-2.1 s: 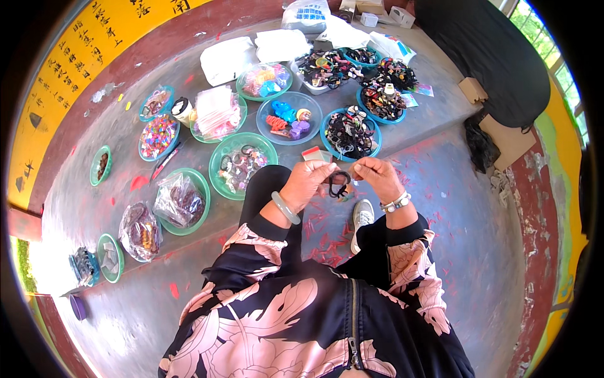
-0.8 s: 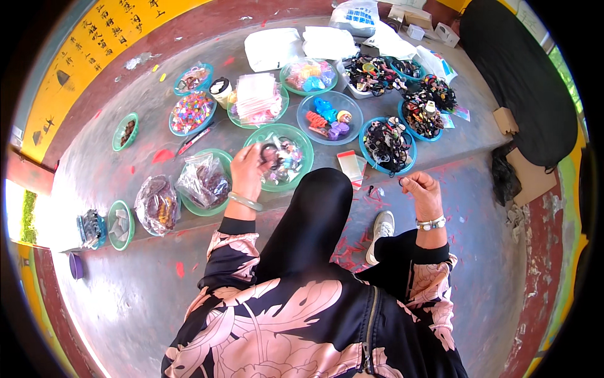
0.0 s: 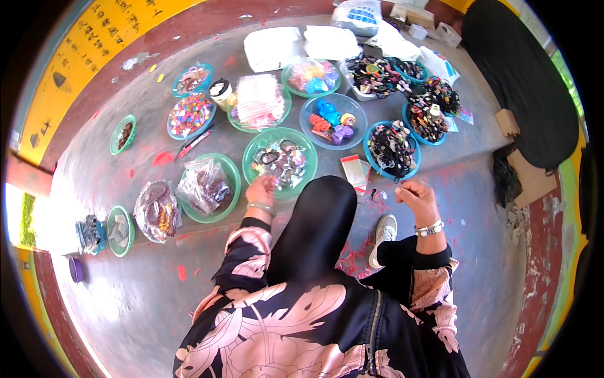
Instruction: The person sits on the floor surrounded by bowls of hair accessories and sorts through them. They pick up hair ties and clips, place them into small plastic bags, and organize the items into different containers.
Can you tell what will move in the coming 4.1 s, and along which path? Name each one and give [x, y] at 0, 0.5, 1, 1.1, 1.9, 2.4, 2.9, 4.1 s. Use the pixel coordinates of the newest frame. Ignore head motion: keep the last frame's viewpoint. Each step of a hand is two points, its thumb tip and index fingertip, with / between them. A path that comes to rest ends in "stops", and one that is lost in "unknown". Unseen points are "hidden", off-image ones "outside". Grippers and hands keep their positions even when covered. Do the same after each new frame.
left hand: [263, 173]/[266, 172] outside outside outside outside outside outside [421, 210]/[401, 219]
right hand: [400, 192]/[400, 195] [397, 190]/[398, 195] [405, 188]/[404, 195] [408, 187]/[407, 194] [433, 178]/[430, 185] [428, 181]/[426, 189] [425, 182]/[422, 189] [406, 169]/[403, 173]

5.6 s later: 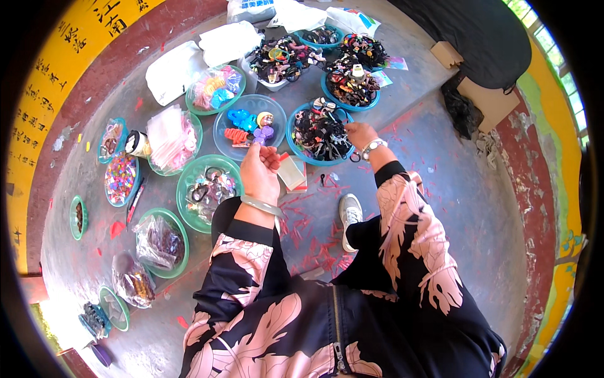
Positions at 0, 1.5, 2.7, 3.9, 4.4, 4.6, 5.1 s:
left hand: [254, 144]/[261, 150] [282, 173]/[279, 172] [290, 172]/[295, 165] [291, 171]/[299, 166] [282, 168]/[293, 164] [282, 168]/[292, 163] [289, 169]/[299, 168]
right hand: [348, 131]/[342, 126] [350, 122]/[341, 120] [311, 154]/[313, 153] [311, 152]/[311, 150] [313, 148]/[312, 148] [314, 147]/[314, 149] [318, 142]/[317, 145]

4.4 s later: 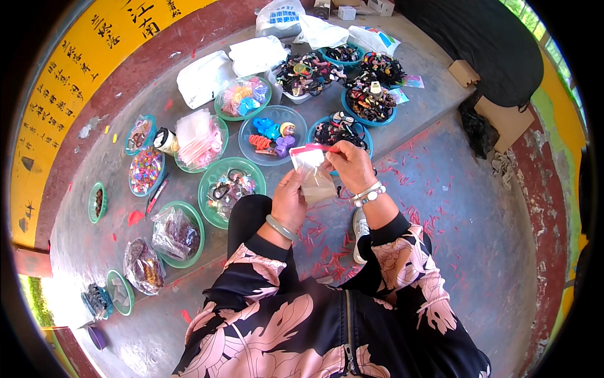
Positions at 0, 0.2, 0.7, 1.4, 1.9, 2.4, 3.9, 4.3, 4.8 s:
stack of clear bags with red strips: [313, 175] [313, 175] [317, 177] [302, 173] [308, 184] [305, 182] [308, 185] [307, 183] [303, 183]
single clear bag with red strip: [319, 165] [319, 165] [323, 165] [348, 129] [349, 132] [336, 139] [331, 144] [336, 140] [319, 146]
left hand: [300, 169]/[310, 167] [300, 169]/[310, 166] [306, 172]/[315, 172] [290, 170]/[300, 167] [299, 180]/[300, 179] [295, 175]/[290, 173] [293, 158]/[297, 160] [298, 177]/[297, 180] [285, 164]/[288, 165]
right hand: [330, 154]/[329, 154] [331, 153]/[331, 155] [334, 148]/[333, 152] [368, 130]/[367, 131] [371, 131]/[368, 131] [359, 135]/[356, 136] [338, 150]/[340, 154] [346, 148]/[347, 152] [330, 152]/[331, 156]

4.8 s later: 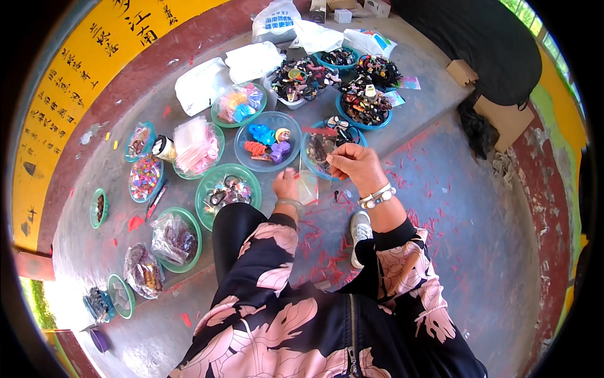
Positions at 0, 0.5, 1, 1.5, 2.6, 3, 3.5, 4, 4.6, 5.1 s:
single clear bag with red strip: [319, 150] [306, 167] [306, 162] [311, 163] [307, 163] [309, 163] [311, 164] [306, 169] stops
left hand: [288, 167]/[291, 169] [300, 174]/[305, 174] [300, 173]/[306, 174] [305, 175]/[310, 174] [304, 176]/[307, 177] [305, 176]/[311, 176] [309, 179]/[312, 173] [308, 178]/[309, 176] [299, 171]/[304, 170] [303, 174]/[309, 170]
right hand: [329, 156]/[331, 160] [318, 176]/[320, 177] [317, 179]/[317, 181] [318, 180]/[320, 180] [317, 172]/[319, 173] [318, 173]/[317, 172] [319, 174]/[318, 173] [316, 180]/[317, 177] [317, 180]/[320, 180] [319, 180]/[322, 179]

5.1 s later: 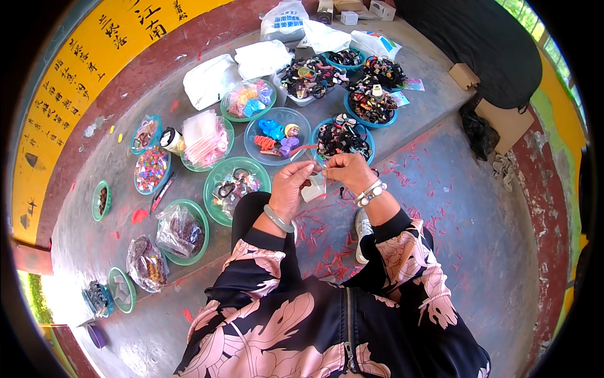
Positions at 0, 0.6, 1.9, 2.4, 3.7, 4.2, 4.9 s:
single clear bag with red strip: [308, 160] [316, 165] [317, 168] [318, 173] [315, 175] [321, 175] [320, 174]
left hand: [309, 167]/[315, 163] [314, 171]/[317, 171] [315, 169]/[321, 169] [311, 170]/[317, 169] [325, 187]/[327, 179] [325, 186]/[330, 164] [321, 173]/[322, 169]
right hand: [323, 173]/[327, 172] [322, 166]/[324, 165] [324, 167]/[324, 164] [331, 163]/[327, 148] [327, 177]/[324, 173] [328, 186]/[324, 187] [326, 186]/[327, 186]

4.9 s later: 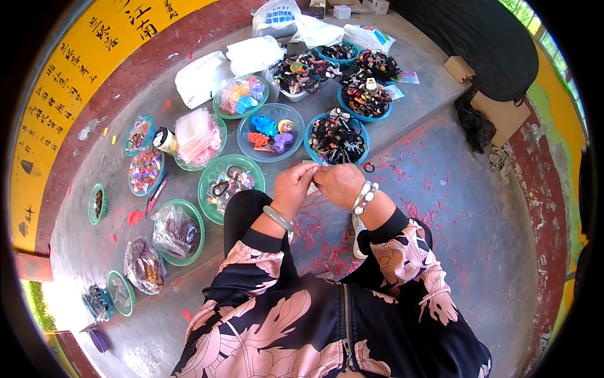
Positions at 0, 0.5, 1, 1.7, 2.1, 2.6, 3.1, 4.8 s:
single clear bag with red strip: [314, 170] [314, 169] [314, 167] [311, 170] [296, 170] [287, 169] [287, 158] hidden
left hand: [315, 169]/[316, 165] [316, 176]/[316, 164] [319, 178]/[322, 169] [311, 171]/[318, 165] [299, 165]/[305, 164] [284, 158]/[293, 156] [283, 152]/[292, 148] unknown
right hand: [321, 183]/[322, 182] [325, 186]/[325, 186] [322, 169]/[319, 171] [320, 172]/[317, 167] [309, 183]/[303, 163] [339, 144]/[333, 134] [338, 150]/[334, 150] [346, 124]/[345, 124]

